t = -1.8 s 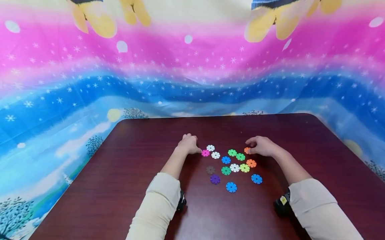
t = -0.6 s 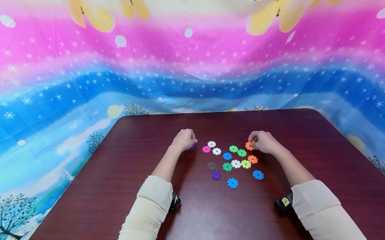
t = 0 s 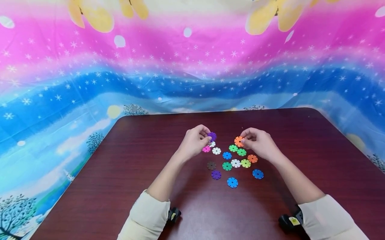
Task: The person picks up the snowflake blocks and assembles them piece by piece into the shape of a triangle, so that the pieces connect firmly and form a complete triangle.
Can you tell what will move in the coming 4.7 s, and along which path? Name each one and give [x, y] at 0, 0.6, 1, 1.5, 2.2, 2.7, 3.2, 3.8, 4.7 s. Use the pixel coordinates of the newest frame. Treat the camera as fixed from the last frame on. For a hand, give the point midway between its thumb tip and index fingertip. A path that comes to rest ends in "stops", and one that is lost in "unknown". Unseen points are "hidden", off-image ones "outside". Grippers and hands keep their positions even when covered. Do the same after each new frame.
purple snowflake block: [212, 137] [220, 142] [221, 143] [221, 145] [220, 146] [214, 144] [215, 145] stops
light orange snowflake block: [239, 141] [232, 142] [229, 145] [229, 145] [227, 147] [220, 145] [221, 146] [221, 147] [221, 149]
dark orange snowflake block: [253, 159] [253, 159] [253, 159] [253, 159] [253, 159] [253, 159] [252, 157] [253, 158] [240, 150]
left hand: [213, 137] [221, 144] [222, 146] [223, 146] [221, 148] [215, 147] [215, 147] [215, 148] [216, 150]
right hand: [244, 140] [237, 140] [234, 143] [233, 144] [234, 142] [249, 155] [254, 159] [255, 160] [243, 154]

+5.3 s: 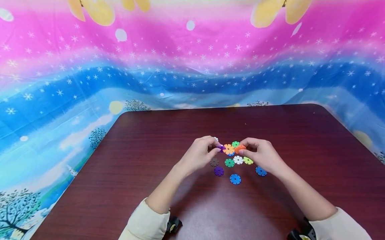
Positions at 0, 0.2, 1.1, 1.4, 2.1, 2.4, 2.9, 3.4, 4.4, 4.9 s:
dark orange snowflake block: [239, 149] [238, 148] [237, 150] [237, 150] [233, 150] stops
blue snowflake block: [261, 171] [261, 171] [261, 171] [261, 171] [261, 171] [261, 171] [261, 171] [261, 171] [249, 153] [244, 151]
right hand: [241, 152] [239, 152] [237, 154] [237, 154] [249, 158] [255, 162] [260, 171] [264, 175] [254, 152] [248, 150]

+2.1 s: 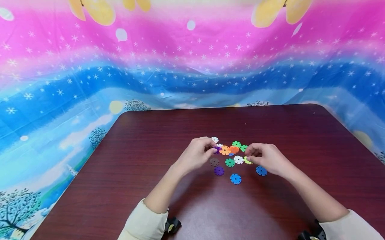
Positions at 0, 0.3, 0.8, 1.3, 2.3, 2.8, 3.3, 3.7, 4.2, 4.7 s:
blue snowflake block: [262, 171] [262, 171] [262, 171] [262, 171] [250, 153] [244, 151] [244, 151] stops
right hand: [249, 158] [255, 162] [261, 171] [264, 174] [254, 152] [249, 150] [248, 150] [247, 151] stops

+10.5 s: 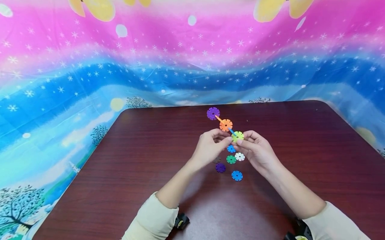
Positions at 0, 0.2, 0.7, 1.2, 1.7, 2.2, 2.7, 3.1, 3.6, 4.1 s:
purple snowflake block: [213, 113] [213, 113] [211, 107] [217, 109] [224, 116] stops
blue snowflake block: [232, 131] [230, 132] [224, 130] [220, 130] [224, 134] [224, 134] [224, 135] [223, 135] [224, 136] [227, 136]
yellow-green snowflake block: [238, 137] [236, 138] [228, 136] [220, 138] [223, 142] [223, 142] [223, 143] [223, 143] [224, 144] [228, 144]
green snowflake block: [246, 146] [246, 146] [246, 146] [246, 146] [246, 146] [247, 146] [250, 147] [251, 149] [242, 143] [237, 146]
left hand: [233, 138] [235, 140] [228, 136] [220, 134] [223, 138] [224, 139] [224, 139] [223, 140] [225, 141] [228, 142]
right hand: [242, 139] [240, 141] [234, 148] [251, 141] [249, 143] [248, 146] [251, 147] [255, 147] [248, 145] [242, 147]

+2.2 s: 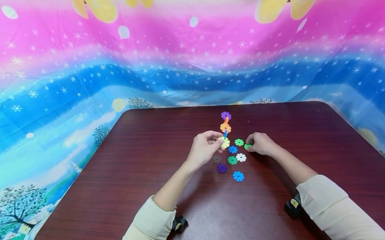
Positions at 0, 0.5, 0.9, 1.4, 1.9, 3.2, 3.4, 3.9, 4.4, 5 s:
purple snowflake block: [226, 116] [226, 117] [224, 117] [224, 117] [226, 117] [221, 113] [218, 113] stops
light orange snowflake block: [227, 121] [226, 122] [225, 122] [225, 122] [227, 123] [223, 119] [219, 118] stops
dark orange snowflake block: [226, 128] [225, 129] [224, 129] [225, 130] [227, 130] [223, 126] [220, 125] stops
green snowflake block: [248, 147] [251, 147] [252, 149] [243, 144] [238, 146] [233, 142] [231, 141] stops
right hand: [249, 147] [252, 148] [256, 148] [249, 145] [243, 148] [239, 144] [242, 140] [242, 141] [243, 144] [248, 144]

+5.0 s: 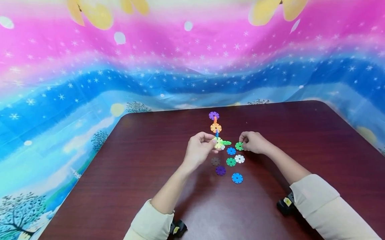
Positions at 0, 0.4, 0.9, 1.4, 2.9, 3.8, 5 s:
green snowflake block: [239, 146] [241, 141] [237, 141] [235, 141] [230, 139] [232, 142] [230, 143]
white snowflake block: [239, 159] [239, 159] [239, 159] [239, 159] [239, 159] [239, 159] [244, 142]
right hand: [245, 145] [245, 140] [243, 140] [239, 140] [239, 147] [242, 161] [249, 142]

